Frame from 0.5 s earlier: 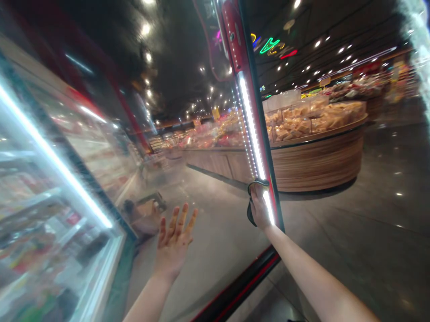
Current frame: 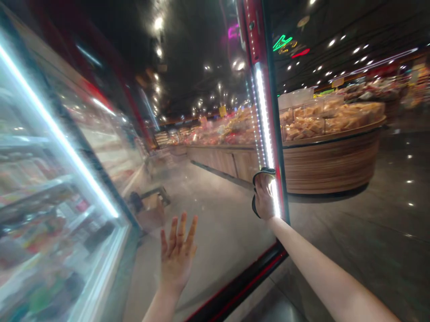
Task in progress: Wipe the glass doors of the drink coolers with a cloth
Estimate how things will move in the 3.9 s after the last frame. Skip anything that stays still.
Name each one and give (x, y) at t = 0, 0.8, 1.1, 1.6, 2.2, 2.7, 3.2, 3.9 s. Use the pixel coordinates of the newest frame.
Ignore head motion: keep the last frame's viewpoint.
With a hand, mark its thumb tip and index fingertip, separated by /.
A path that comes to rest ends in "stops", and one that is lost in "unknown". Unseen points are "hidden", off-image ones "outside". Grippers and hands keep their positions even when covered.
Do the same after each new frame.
yellow and black cleaning cloth: (263, 186) (228, 204) (223, 187) (218, 196) (181, 212) (165, 217) (143, 226) (106, 297)
left hand: (195, 241)/(196, 221) (190, 261)/(183, 238) (173, 274)/(160, 251) (172, 274)/(162, 249) (148, 292)/(130, 269) (127, 309)/(95, 296) (128, 312)/(106, 287) outside
right hand: (256, 194)/(251, 180) (227, 218)/(216, 207) (216, 202)/(210, 186) (212, 212)/(204, 197) (177, 229)/(165, 216) (160, 237)/(146, 224) (144, 246)/(121, 238) (108, 315)/outside

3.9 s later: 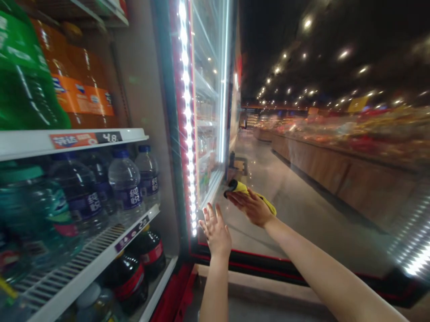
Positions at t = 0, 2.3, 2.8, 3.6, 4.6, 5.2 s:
yellow and black cleaning cloth: (247, 194) (216, 195) (230, 184) (244, 213) (315, 217) (338, 228)
left hand: (222, 226)/(216, 204) (200, 243)/(190, 225) (215, 237)/(203, 219) (225, 231)/(215, 212) (259, 219)/(261, 201) (277, 224)/(286, 206)
right hand: (243, 204)/(227, 198) (204, 219)/(198, 211) (228, 204)/(216, 195) (242, 225)/(228, 219) (297, 226)/(302, 212) (317, 227)/(327, 215)

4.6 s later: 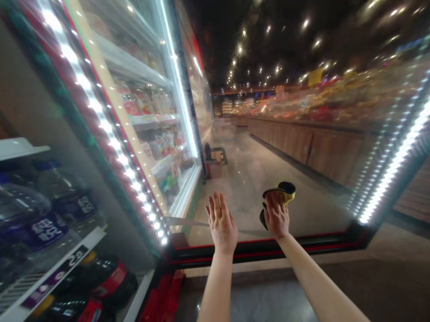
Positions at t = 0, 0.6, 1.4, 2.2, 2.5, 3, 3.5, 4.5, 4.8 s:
yellow and black cleaning cloth: (278, 198) (300, 202) (323, 178) (346, 202) (394, 157) (354, 220) (339, 219) (317, 221) (291, 207)
left hand: (225, 215)/(220, 197) (245, 214)/(249, 194) (269, 213)/(281, 196) (274, 213)/(287, 198) (276, 213)/(287, 198) (272, 217)/(284, 202) (274, 219)/(284, 203) (249, 232)/(262, 217) (237, 233)/(249, 217)
right hand: (265, 209)/(265, 196) (283, 206)/(289, 192) (307, 183)/(312, 168) (349, 199)/(360, 187) (374, 157)/(392, 143) (352, 210)/(363, 205) (345, 213)/(358, 210) (296, 224)/(310, 215) (275, 221)/(280, 208)

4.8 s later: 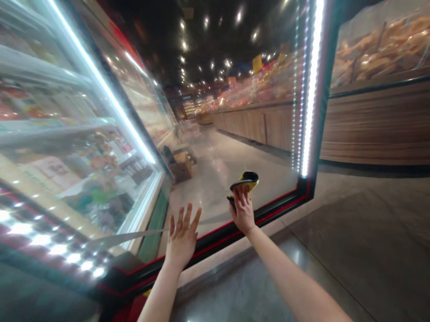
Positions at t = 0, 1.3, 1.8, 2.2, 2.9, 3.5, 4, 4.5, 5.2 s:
yellow and black cleaning cloth: (244, 186) (203, 231) (177, 198) (183, 229) (14, 231) (75, 260) (144, 272) (181, 249) (248, 220)
left hand: (193, 232)/(200, 210) (162, 265)/(169, 241) (146, 272)/(143, 251) (138, 281)/(133, 259) (121, 283)/(104, 268) (118, 306)/(104, 289) outside/(115, 305) (148, 301)/(151, 276) (163, 284)/(169, 257)
right hand: (233, 205)/(233, 190) (203, 244)/(187, 242) (173, 220)/(161, 207) (186, 242)/(170, 248) (31, 252)/outside (86, 273)/(41, 297) (141, 293)/(134, 300) (183, 266)/(170, 269) (252, 231)/(237, 235)

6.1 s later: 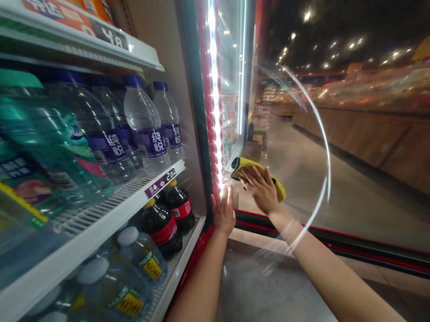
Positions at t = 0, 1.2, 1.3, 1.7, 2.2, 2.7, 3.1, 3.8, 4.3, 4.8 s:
yellow and black cleaning cloth: (255, 174) (230, 192) (232, 198) (255, 216) (314, 232) (398, 253) (334, 233) (367, 233) (377, 223) (395, 220)
left hand: (229, 209)/(231, 189) (211, 214)/(211, 197) (211, 218)/(212, 200) (225, 222)/(233, 206) (260, 230)/(274, 216) (275, 237)/(295, 225) (285, 236)/(307, 227) (306, 241)/(324, 229) (312, 245)/(327, 227) (313, 242)/(335, 229)
right hand: (247, 189)/(237, 179) (226, 203)/(213, 198) (226, 211)/(215, 207) (244, 225)/(235, 222) (305, 242)/(293, 235) (401, 269)/(370, 254) (332, 248)/(316, 233) (368, 248)/(351, 233) (363, 237)/(357, 217) (380, 236)/(380, 213)

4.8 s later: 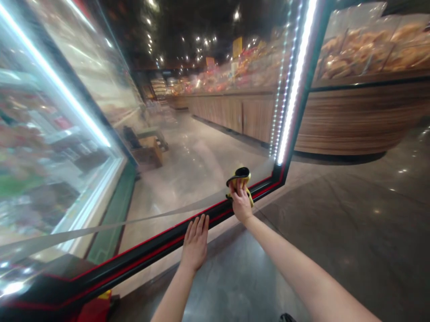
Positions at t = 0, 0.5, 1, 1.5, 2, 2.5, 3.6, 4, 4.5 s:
yellow and black cleaning cloth: (240, 182) (267, 179) (268, 192) (261, 198) (257, 196) (206, 228) (273, 206) (264, 152) (241, 107)
left hand: (203, 239)/(209, 217) (218, 235)/(219, 214) (220, 235)/(219, 215) (220, 236)/(219, 216) (207, 242)/(217, 220) (178, 259)/(186, 235) (210, 235)/(223, 215) (218, 194)/(232, 175) (218, 159)/(230, 137)
right hand: (239, 197)/(232, 182) (260, 186)/(266, 171) (262, 202)/(263, 184) (260, 206)/(261, 188) (254, 214)/(247, 195) (200, 248)/(187, 244) (267, 192)/(260, 181) (257, 158)/(266, 139) (240, 123)/(227, 115)

